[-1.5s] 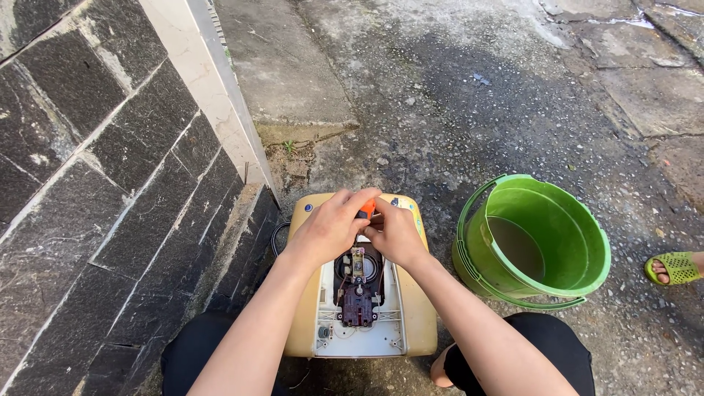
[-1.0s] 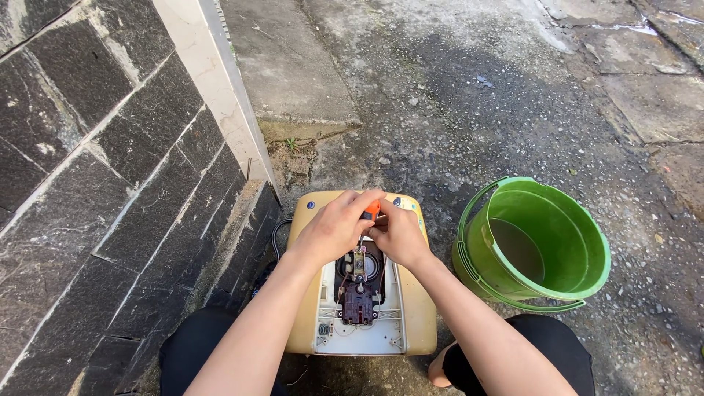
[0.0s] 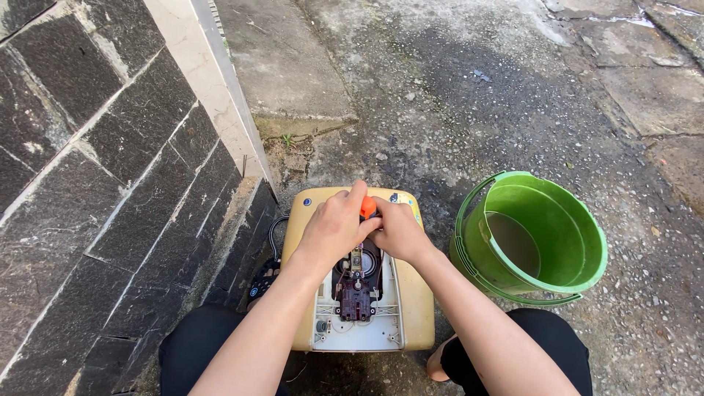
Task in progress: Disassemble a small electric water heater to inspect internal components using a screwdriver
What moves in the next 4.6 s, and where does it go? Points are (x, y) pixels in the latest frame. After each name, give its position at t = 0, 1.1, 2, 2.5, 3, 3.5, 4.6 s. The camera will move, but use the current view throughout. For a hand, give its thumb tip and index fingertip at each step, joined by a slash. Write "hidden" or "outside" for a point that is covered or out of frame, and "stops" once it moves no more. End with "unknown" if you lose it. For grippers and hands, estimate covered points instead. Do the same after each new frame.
orange and blue screwdriver handle: (366, 208) (368, 207) (458, 158) (495, 145) (435, 178) (398, 204) (369, 245)
reversible metal screwdriver shaft: hidden hidden (402, 205) (428, 235) (322, 199) (308, 195) (307, 188)
left hand: (375, 224)/(360, 196) (371, 223)/(374, 195) (362, 209)/(377, 226) (401, 257)/(399, 289) (354, 203)/(358, 205) (344, 191)/(331, 193) (340, 210)/(323, 192)
right hand: (374, 228)/(367, 219) (373, 227)/(370, 212) (455, 155)/(448, 152) (497, 141)/(484, 141) (430, 180)/(434, 169) (386, 207)/(394, 195) (355, 265)/(355, 238)

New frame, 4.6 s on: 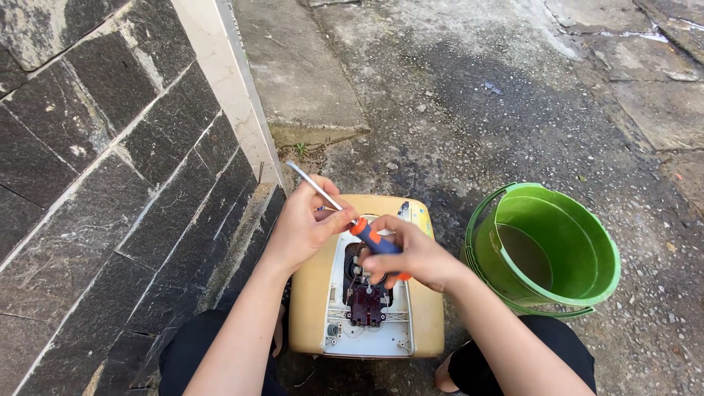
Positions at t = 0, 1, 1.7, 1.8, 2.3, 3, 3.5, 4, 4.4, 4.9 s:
orange and blue screwdriver handle: (380, 246) (359, 277) (337, 273) (334, 276) (318, 277) (322, 280) (333, 272) (334, 253) (334, 268) (328, 276)
reversible metal screwdriver shaft: (320, 190) (326, 235) (281, 228) (279, 232) (260, 229) (267, 228) (301, 231) (287, 216) (291, 227) (290, 233)
left hand: (353, 212)/(336, 194) (313, 190)/(307, 230) (262, 178)/(253, 223) (262, 183)/(254, 227) (250, 184)/(237, 228) (259, 180)/(247, 225) (315, 199)/(293, 228) (286, 183)/(273, 217) (297, 193)/(281, 226) (300, 197)/(282, 231)
right hand: (366, 266)/(365, 240) (349, 303)/(362, 300) (403, 244)/(433, 242) (404, 247)/(431, 245) (405, 258)/(431, 246) outside (382, 281)/(352, 225) (412, 226)/(436, 206) (388, 261)/(401, 229) (372, 269)/(380, 266)

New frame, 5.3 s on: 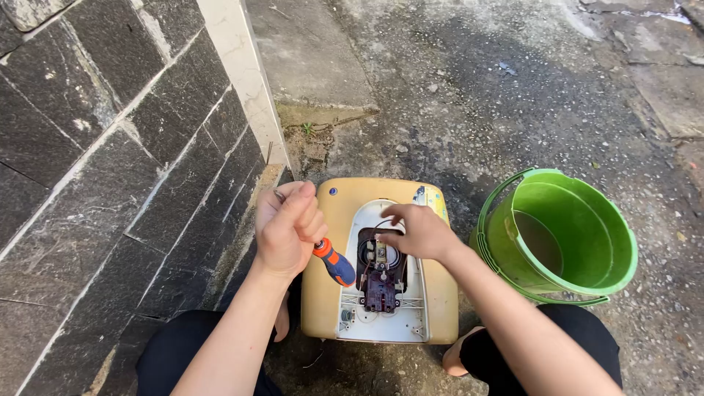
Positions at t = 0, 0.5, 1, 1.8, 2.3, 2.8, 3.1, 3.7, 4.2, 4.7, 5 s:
orange and blue screwdriver handle: (334, 263) (368, 266) (385, 256) (404, 236) (346, 179) (377, 204) (385, 202) (389, 202) (392, 199) stops
reversible metal screwdriver shaft: (298, 218) (330, 215) (359, 212) (384, 195) (422, 186) (374, 236) hidden hidden hidden hidden hidden
left hand: (310, 183)/(289, 214) (334, 173)/(327, 218) (364, 174)/(357, 220) (392, 207)/(405, 190) (348, 183)/(329, 157) (384, 218)/(390, 183) (387, 211)/(401, 182) (390, 211)/(406, 183) (392, 214)/(412, 189) (400, 216)/(399, 193) (399, 214)/(411, 184)
right hand: (385, 240)/(384, 218) (338, 269)/(366, 302) (359, 265)/(384, 295) (375, 239)/(395, 265) (432, 178)/(449, 177) (379, 234)/(377, 224) (378, 228)/(380, 218) (381, 227)/(382, 219) (383, 227)/(383, 217) (386, 228)/(385, 221) (388, 217)/(396, 205)

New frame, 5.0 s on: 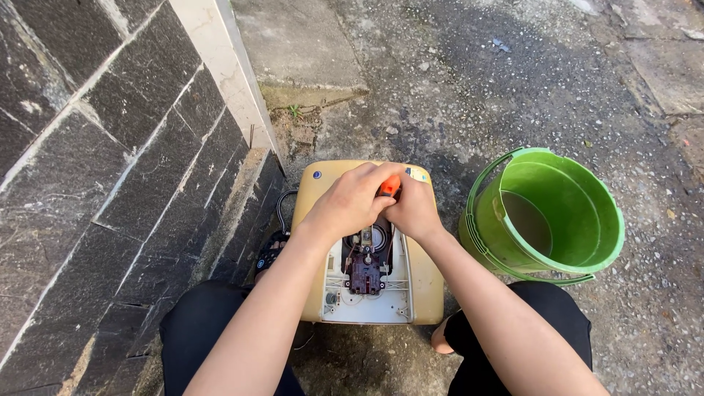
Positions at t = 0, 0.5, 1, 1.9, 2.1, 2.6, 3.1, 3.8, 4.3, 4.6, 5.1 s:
left hand: (390, 201)/(402, 170) (381, 197)/(391, 170) (385, 196)/(395, 176) (378, 195)/(385, 169) (385, 199)/(377, 171) (385, 200)/(383, 171) (378, 195)/(390, 165) (376, 268)/(374, 269) (363, 245)/(363, 240) (372, 280)/(371, 274) (367, 268)/(366, 272)
right hand: (381, 204)/(390, 192) (369, 206)/(382, 185) (380, 201)/(384, 191) (382, 205)/(377, 173) (379, 204)/(377, 177) (379, 205)/(380, 154) (380, 199)/(384, 166) (379, 199)/(387, 171) stops

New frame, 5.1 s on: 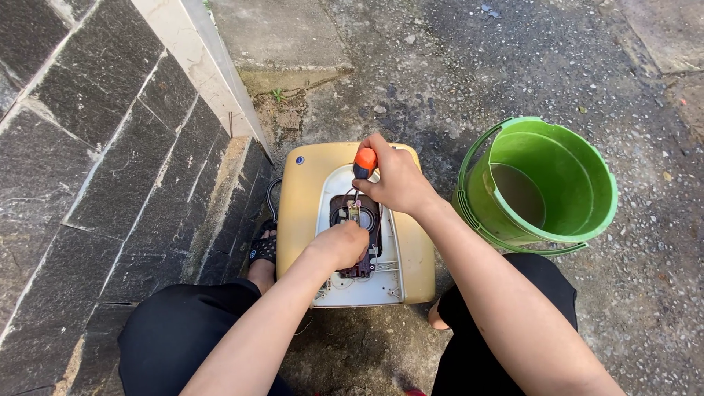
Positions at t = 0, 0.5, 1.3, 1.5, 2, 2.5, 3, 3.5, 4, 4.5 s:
orange and blue screwdriver handle: (363, 165) (364, 166) (362, 167) (362, 167) (359, 170) (350, 172) (351, 171) (352, 168) (350, 170) (346, 173)
left hand: (356, 254)/(354, 257) (356, 244)/(348, 238) (355, 246)/(350, 242) (354, 245)/(350, 242) (345, 171)/(353, 144) (378, 187)/(358, 151) (361, 185)/(363, 159) (354, 182)/(356, 158) (362, 185)/(356, 156) (358, 182)/(337, 161)
right hand: (359, 186)/(363, 155) (360, 187)/(364, 155) (358, 188)/(361, 156) (359, 188)/(362, 157) (360, 191)/(359, 159) (360, 190)/(357, 152) (359, 191)/(356, 148) (356, 188)/(355, 147) (353, 191)/(350, 145) (354, 196)/(347, 139)

